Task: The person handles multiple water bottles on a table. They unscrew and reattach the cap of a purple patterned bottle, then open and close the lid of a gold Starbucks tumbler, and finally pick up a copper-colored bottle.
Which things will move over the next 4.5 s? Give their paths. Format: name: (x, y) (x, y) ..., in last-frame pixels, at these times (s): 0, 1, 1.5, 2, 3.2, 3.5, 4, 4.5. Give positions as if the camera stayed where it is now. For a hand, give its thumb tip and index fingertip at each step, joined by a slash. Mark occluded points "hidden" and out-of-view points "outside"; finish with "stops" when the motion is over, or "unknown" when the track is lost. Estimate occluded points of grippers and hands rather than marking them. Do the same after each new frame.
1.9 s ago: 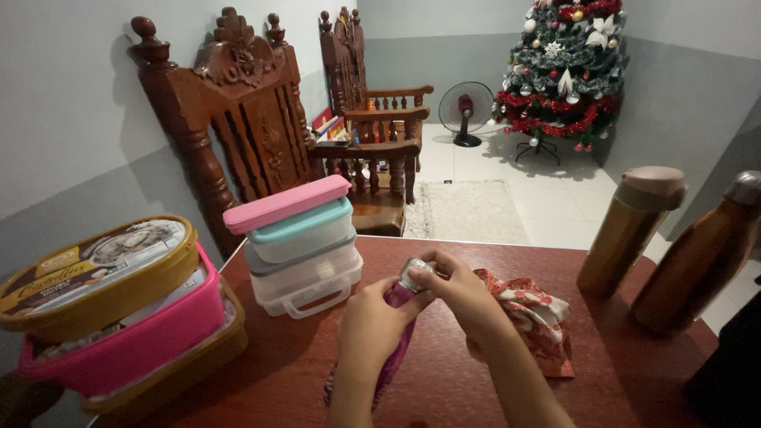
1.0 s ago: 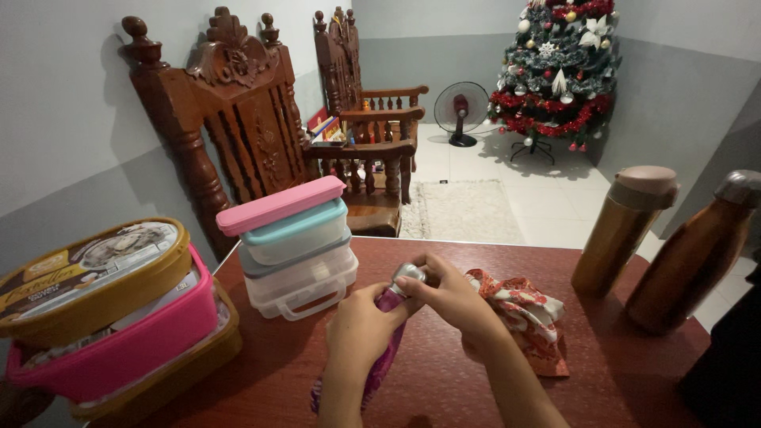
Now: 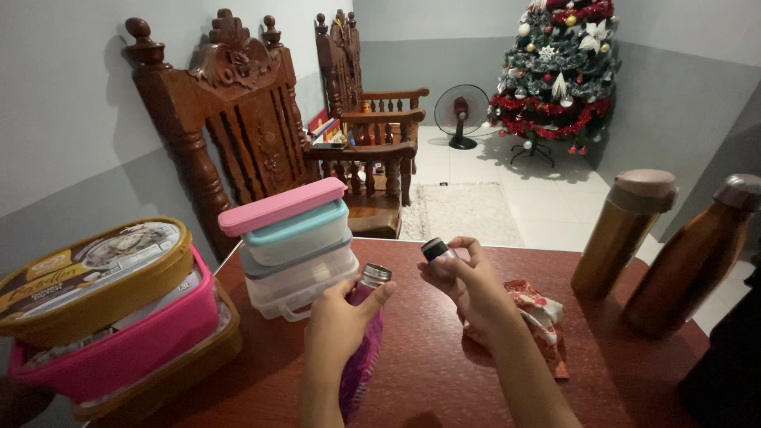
purple patterned bottle: (359, 347) (370, 316) (372, 293) (372, 289) (372, 341) (371, 341) (362, 340) (365, 335)
silver bottle cap: (440, 254) (424, 252) (426, 254) (426, 254) (417, 283) (417, 294) (415, 308) (413, 314)
left hand: (396, 283)/(367, 283) (397, 293)/(378, 264) (407, 295)/(389, 251) (409, 291)/(386, 247) (357, 266)/(364, 280) (360, 265)/(364, 275) (345, 267)/(351, 278) (340, 264)/(353, 273)
right hand: (440, 259)/(449, 244) (422, 264)/(431, 239) (415, 269)/(431, 242) (414, 269)/(431, 239) (419, 273)/(414, 286) (403, 307)/(418, 287) (404, 320)/(418, 296) (419, 267)/(403, 279)

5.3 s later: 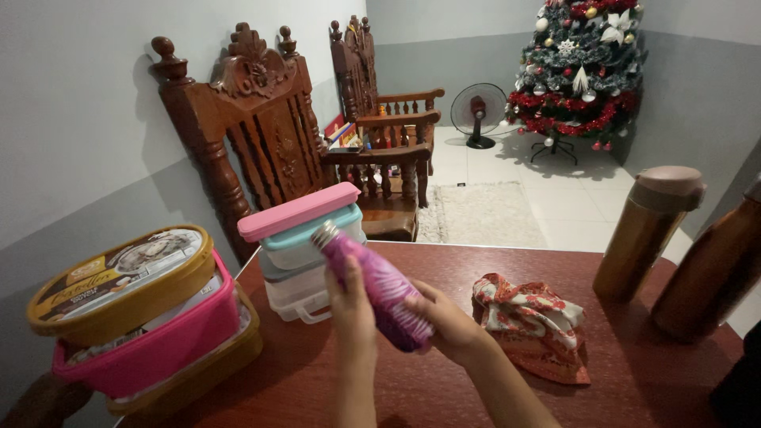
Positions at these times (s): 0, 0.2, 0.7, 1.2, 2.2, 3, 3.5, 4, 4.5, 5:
purple patterned bottle: (380, 291) (392, 270) (393, 270) (394, 291) (396, 293) (406, 279) (403, 278) (416, 272) (423, 284) (427, 283)
left hand: (345, 259)/(343, 248) (400, 265)/(353, 250) (363, 268)/(348, 244) (369, 263)/(367, 251) (381, 266)/(372, 260) (387, 263)/(399, 258) (365, 270)/(388, 264) (382, 265)/(387, 247) (405, 270)/(410, 244) (445, 293)/(413, 249)
right hand: (407, 300)/(391, 288) (429, 266)/(396, 292) (431, 274)/(397, 291) (415, 290)/(384, 308) (423, 274)/(395, 299) (433, 267)/(397, 288) (418, 280)/(402, 293) (443, 255)/(410, 276) (445, 255)/(415, 250) (463, 260)/(429, 288)

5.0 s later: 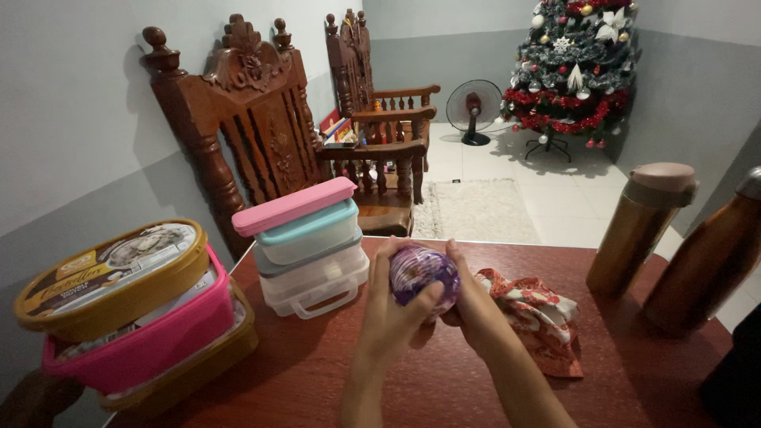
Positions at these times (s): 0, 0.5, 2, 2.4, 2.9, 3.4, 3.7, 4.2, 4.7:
purple patterned bottle: (422, 277) (412, 273) (370, 275) (386, 273) (373, 276) (317, 281) (347, 283) stops
left hand: (440, 287)/(408, 243) (409, 260)/(401, 246) (356, 259)/(363, 254) (378, 260)/(381, 257) (340, 252)/(365, 257) (262, 269)/(287, 250) (293, 271)/(333, 257) (324, 263)/(336, 258) (302, 262)/(338, 268)
right hand: (458, 255)/(424, 283) (443, 256)/(427, 286) (478, 234)/(460, 228) (421, 256)/(385, 269) (410, 256)/(371, 264) (362, 256)/(321, 269) (385, 257)/(343, 269) (367, 268)/(340, 266) (383, 258)/(342, 266)

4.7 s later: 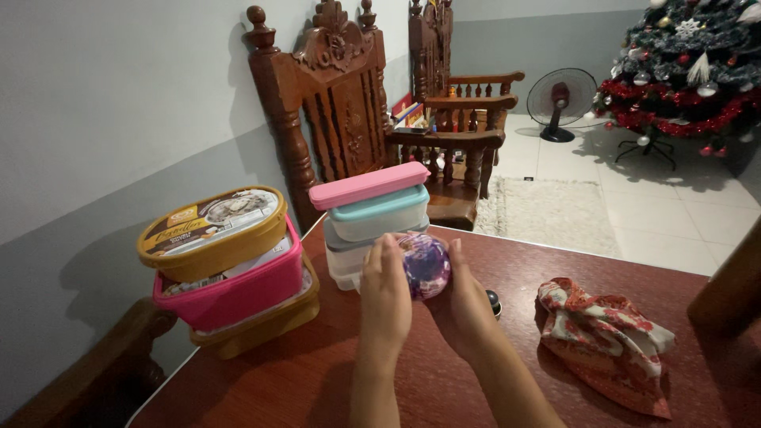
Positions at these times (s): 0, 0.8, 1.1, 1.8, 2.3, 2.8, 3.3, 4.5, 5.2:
purple patterned bottle: (419, 265) (416, 269) (411, 269) (420, 266) (425, 275) (412, 271) (401, 273) (413, 293) (422, 324)
silver bottle cap: (492, 306) (492, 306) (492, 306) (492, 306) (492, 306) (492, 306) (485, 307) (461, 263) (476, 234)
left hand: (385, 237)/(415, 249) (402, 238)/(403, 242) (366, 246)/(397, 251) (426, 241)/(360, 202) (409, 240)/(400, 227) (389, 244)/(393, 224) (376, 249)/(381, 232) (409, 269)/(406, 240) (439, 307)/(426, 270)
right hand: (461, 245)/(417, 247) (455, 246)/(411, 246) (408, 276)/(404, 247) (473, 242)/(457, 260) (497, 236)/(472, 266) (518, 234)/(483, 248) (476, 304)/(485, 295) (471, 257)/(461, 254) (501, 234)/(472, 227)

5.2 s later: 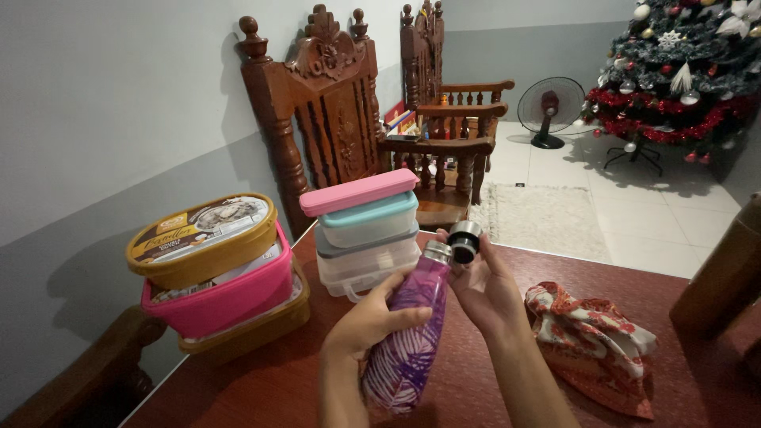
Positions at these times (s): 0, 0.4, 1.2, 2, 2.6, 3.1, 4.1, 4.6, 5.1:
silver bottle cap: (464, 240) (465, 238) (441, 245) (442, 247) (445, 248) (445, 246) (450, 251) (445, 244) (451, 248)
left hand: (426, 313)/(415, 276) (437, 321)/(430, 290) (418, 310)/(418, 279) (434, 308)/(422, 279) (439, 310)/(427, 278) (430, 305)/(431, 285) (439, 306)/(430, 282) (421, 296)/(432, 285) (437, 308)/(429, 282)
right hand: (488, 240)/(460, 233) (488, 238)/(464, 228) (466, 244)/(454, 234) (456, 247)/(450, 239) (458, 242)/(452, 240) (468, 245)/(447, 230) (457, 244)/(445, 238) (469, 248)/(444, 223) (467, 249)/(448, 234)

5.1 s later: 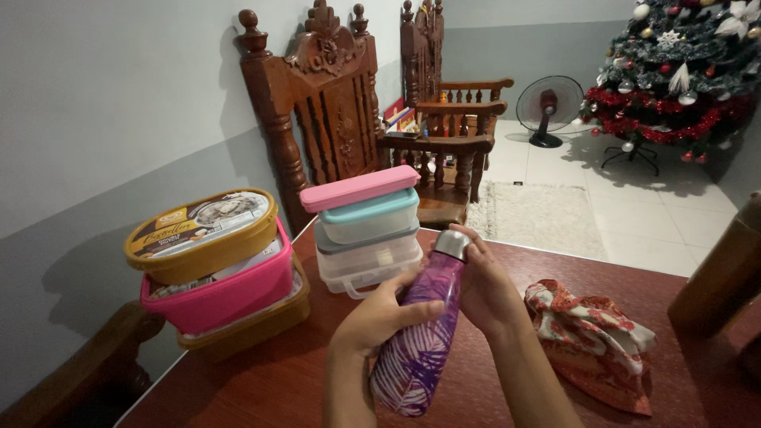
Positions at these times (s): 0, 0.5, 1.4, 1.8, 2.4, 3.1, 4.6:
purple patterned bottle: (420, 335) (423, 336) (429, 331) (429, 328) (411, 325) (408, 322) (472, 239)
silver bottle cap: (452, 245) (456, 248) (453, 248) (450, 245) (434, 240) (429, 238) (485, 189)
left hand: (438, 305)/(429, 279) (450, 309)/(441, 276) (463, 305)/(446, 282) (466, 303)/(444, 284) (409, 279)/(412, 253) (394, 267)/(402, 254) (341, 250)/(377, 237)
right hand: (468, 246)/(449, 231) (472, 243)/(458, 241) (470, 243)/(462, 243) (467, 241)/(456, 248) (488, 235)/(448, 233) (476, 241)/(437, 241) (485, 201)/(486, 180)

